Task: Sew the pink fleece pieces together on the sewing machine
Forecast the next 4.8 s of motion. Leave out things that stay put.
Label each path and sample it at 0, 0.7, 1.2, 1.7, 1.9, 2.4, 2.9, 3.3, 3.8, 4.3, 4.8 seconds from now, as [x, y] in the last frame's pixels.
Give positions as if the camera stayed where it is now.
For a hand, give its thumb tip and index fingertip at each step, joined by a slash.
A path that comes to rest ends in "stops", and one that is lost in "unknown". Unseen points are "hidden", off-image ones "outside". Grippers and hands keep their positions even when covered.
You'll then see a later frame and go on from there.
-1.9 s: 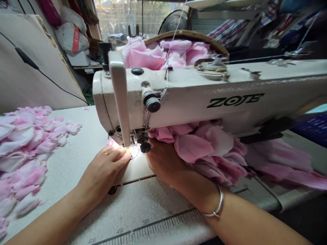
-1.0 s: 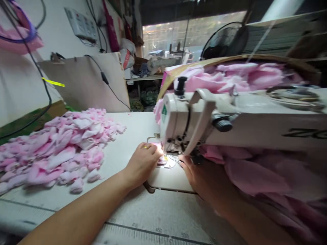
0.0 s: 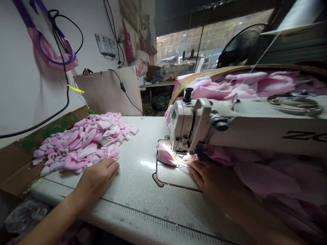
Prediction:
larger pink fleece piece: [166, 154] [166, 154] [166, 154] [166, 154] [166, 154] [166, 154] [166, 154] [166, 154] [166, 154] [166, 154] [165, 147]
small pale pink fleece piece: hidden [170, 181] [166, 174] [164, 174] [162, 169] [165, 170] [165, 169] [166, 170] [165, 170] [165, 171] [179, 163]
metal tweezers: [185, 163] [182, 180] [181, 177] [178, 176] [176, 173] [177, 174] [176, 171] [177, 172] [177, 174] [177, 176] [191, 166]
left hand: [115, 168]/[118, 167] [159, 185]/[171, 187] [162, 174]/[163, 166] [168, 175]/[165, 176] [165, 170]/[164, 171] [167, 172]/[168, 170] [163, 170]/[164, 171] [165, 171]/[167, 172] [166, 169]/[166, 171] [166, 171]/[166, 174] [171, 167]/[175, 165]
right hand: [192, 166]/[190, 166] [182, 183]/[176, 182] [184, 178]/[179, 180] [182, 177]/[176, 178] [182, 176]/[176, 173] [183, 176]/[177, 175] [182, 176]/[175, 171] [187, 177]/[178, 173] [182, 177]/[176, 175] [182, 179]/[178, 177] [194, 170]/[194, 174]

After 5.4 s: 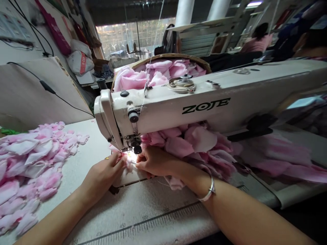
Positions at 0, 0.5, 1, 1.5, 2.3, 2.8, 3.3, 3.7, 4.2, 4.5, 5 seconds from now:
larger pink fleece piece: [117, 150] [115, 150] [116, 151] [118, 151] [122, 155] [123, 154] [121, 153] [120, 152] [120, 153] [120, 153] [124, 155]
left hand: [119, 166]/[126, 162] [119, 162]/[121, 159] [122, 161]/[121, 162] [122, 160]/[122, 158] [122, 158]/[123, 158] [124, 161]/[128, 159] [127, 167]/[129, 160] [126, 167]/[130, 160] [125, 166]/[130, 160] [125, 166]/[130, 160] [125, 161]/[125, 160]
right hand: [141, 168]/[142, 172] [140, 167]/[144, 171] [139, 167]/[142, 168] [137, 164]/[140, 163] [139, 163]/[136, 165] [139, 162]/[138, 165] [140, 164]/[139, 162] [138, 164]/[140, 162] [140, 163]/[142, 166] [141, 160]/[143, 165] [145, 160]/[145, 161]

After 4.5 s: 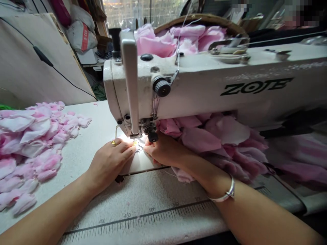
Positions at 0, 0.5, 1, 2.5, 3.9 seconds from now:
metal tweezers: [143, 145] [146, 150] [142, 150] [138, 154] [141, 151]
left hand: [131, 154]/[137, 148] [131, 149]/[131, 148] [133, 151]/[136, 149] [130, 147]/[130, 147] [134, 154]/[134, 158]
right hand: [149, 150]/[151, 155] [154, 150]/[153, 150] [156, 149]/[151, 151] [149, 152]/[145, 154] [153, 156]/[148, 159]

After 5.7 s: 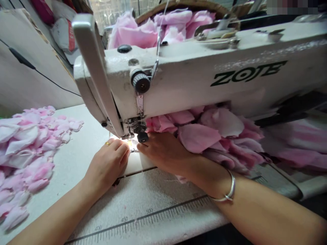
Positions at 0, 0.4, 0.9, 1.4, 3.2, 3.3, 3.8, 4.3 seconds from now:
left hand: [127, 150]/[127, 153] [122, 152]/[126, 147] [125, 157]/[130, 154] [126, 154]/[129, 152] [123, 151]/[125, 149] [121, 150]/[123, 148] [122, 149]/[125, 144] [124, 154]/[128, 151]

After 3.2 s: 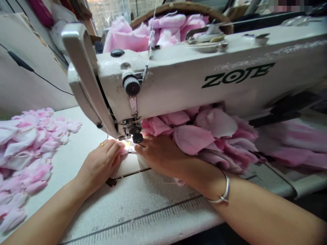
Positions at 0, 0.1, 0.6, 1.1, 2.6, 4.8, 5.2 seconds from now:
left hand: [120, 152]/[122, 150] [118, 151]/[121, 149] [119, 150]/[122, 145] [121, 155]/[125, 152] [123, 159]/[127, 153] [121, 148]/[115, 152] [122, 151]/[123, 151]

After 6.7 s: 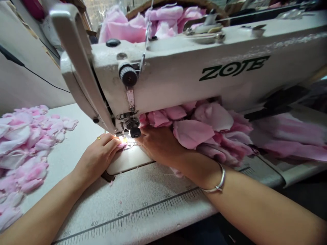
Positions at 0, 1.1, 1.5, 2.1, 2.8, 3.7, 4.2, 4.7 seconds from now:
left hand: [121, 146]/[122, 146] [119, 152]/[127, 147] [120, 147]/[121, 145] [122, 151]/[124, 149] [117, 155]/[125, 149] [116, 159]/[129, 147] [120, 153]/[126, 147] [122, 144]/[120, 142]

